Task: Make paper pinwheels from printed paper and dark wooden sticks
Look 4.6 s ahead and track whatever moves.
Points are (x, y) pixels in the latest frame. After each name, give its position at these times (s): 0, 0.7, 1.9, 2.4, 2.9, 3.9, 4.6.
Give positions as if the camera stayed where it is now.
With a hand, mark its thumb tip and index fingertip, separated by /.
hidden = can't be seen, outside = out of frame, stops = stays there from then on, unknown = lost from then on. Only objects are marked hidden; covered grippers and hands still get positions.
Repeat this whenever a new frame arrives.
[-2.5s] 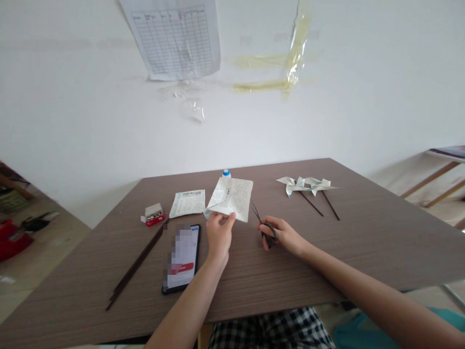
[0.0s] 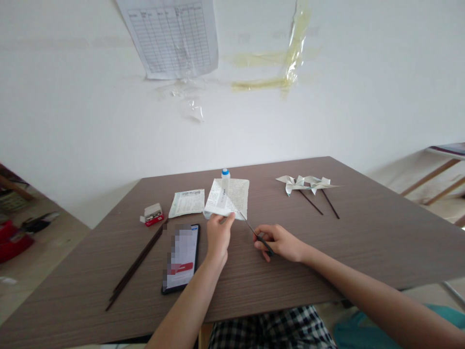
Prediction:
square printed paper with diagonal cuts: (229, 197) (232, 196) (234, 197) (237, 198) (239, 198) (239, 200) (228, 207)
black-handled scissors: (257, 237) (257, 236) (257, 234) (257, 232) (257, 231) (257, 232) (269, 227)
right hand: (251, 248)/(255, 245) (250, 246)/(255, 244) (248, 243)/(255, 241) (249, 241)/(255, 239) (248, 240)/(255, 238) (249, 240)/(254, 238) (263, 234)/(264, 235)

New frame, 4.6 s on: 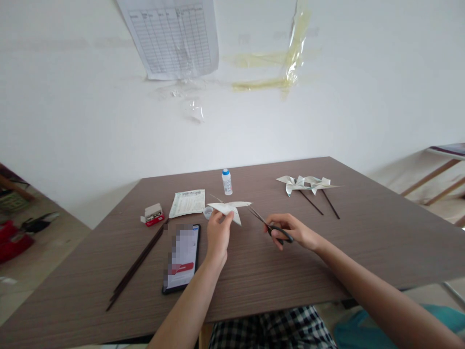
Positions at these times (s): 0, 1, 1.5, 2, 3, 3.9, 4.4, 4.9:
square printed paper with diagonal cuts: (228, 207) (253, 215) (258, 206) (258, 203) (254, 215) (253, 201) stops
black-handled scissors: (270, 227) (274, 207) (280, 205) (282, 204) (271, 210) (274, 208) stops
left hand: (232, 212)/(235, 212) (239, 218)/(242, 220) (234, 216)/(235, 219) (246, 225)/(249, 228) (248, 232)/(249, 227) (246, 221)/(247, 222) unknown
right hand: (264, 234)/(265, 235) (269, 218)/(271, 209) (271, 208)/(278, 202) (272, 206)/(279, 201) (268, 221)/(269, 212) (262, 213)/(272, 207) stops

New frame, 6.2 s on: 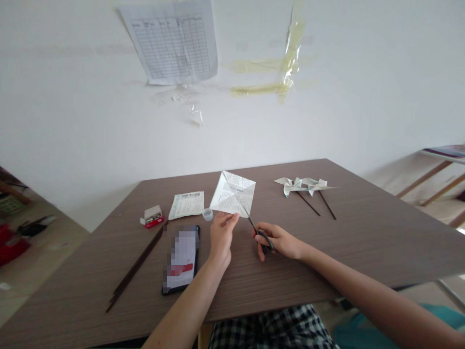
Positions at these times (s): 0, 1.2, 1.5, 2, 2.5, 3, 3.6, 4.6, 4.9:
square printed paper with diagonal cuts: (234, 193) (233, 193) (232, 194) (238, 195) (236, 196) (234, 199) stops

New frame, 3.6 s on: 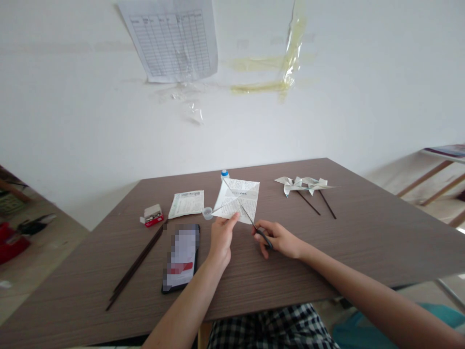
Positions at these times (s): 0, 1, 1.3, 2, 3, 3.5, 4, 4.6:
square printed paper with diagonal cuts: (238, 199) (239, 201) (237, 200) (234, 197) (256, 214) (253, 214) (256, 202) (253, 202)
black-handled scissors: (257, 231) (257, 231) (258, 231) (260, 232) (276, 205) (271, 209) (275, 206) (273, 210)
left hand: (242, 211)/(237, 214) (242, 212)/(238, 212) (241, 212)/(237, 213) (238, 210)/(235, 214) (256, 227)/(250, 228) (242, 217)/(239, 222) (238, 213)/(234, 215) (254, 220)/(252, 221)
right hand: (249, 238)/(254, 238) (249, 236)/(256, 237) (249, 236)/(256, 238) (252, 238)/(258, 241) (272, 212)/(272, 204) (270, 218)/(269, 211) (267, 211)/(271, 206) (262, 213)/(269, 208)

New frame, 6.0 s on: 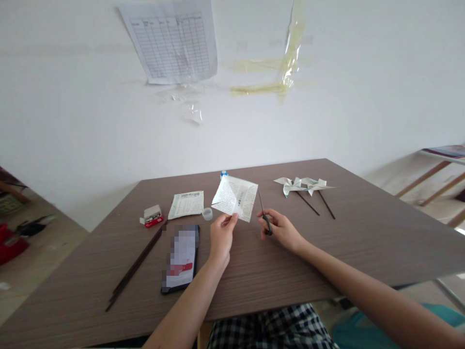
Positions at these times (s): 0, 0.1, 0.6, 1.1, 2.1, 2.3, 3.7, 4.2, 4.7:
square printed paper with diagonal cuts: (235, 196) (234, 195) (226, 192) (224, 194) (230, 195) stops
black-handled scissors: (264, 218) (264, 217) (259, 231) stops
left hand: (239, 213)/(238, 220) (238, 212)/(237, 220) (234, 207)/(230, 215) (232, 206)/(228, 216) (236, 210)/(235, 219) stops
right hand: (255, 219)/(257, 218) (255, 219)/(256, 223) (250, 234)/(258, 240) stops

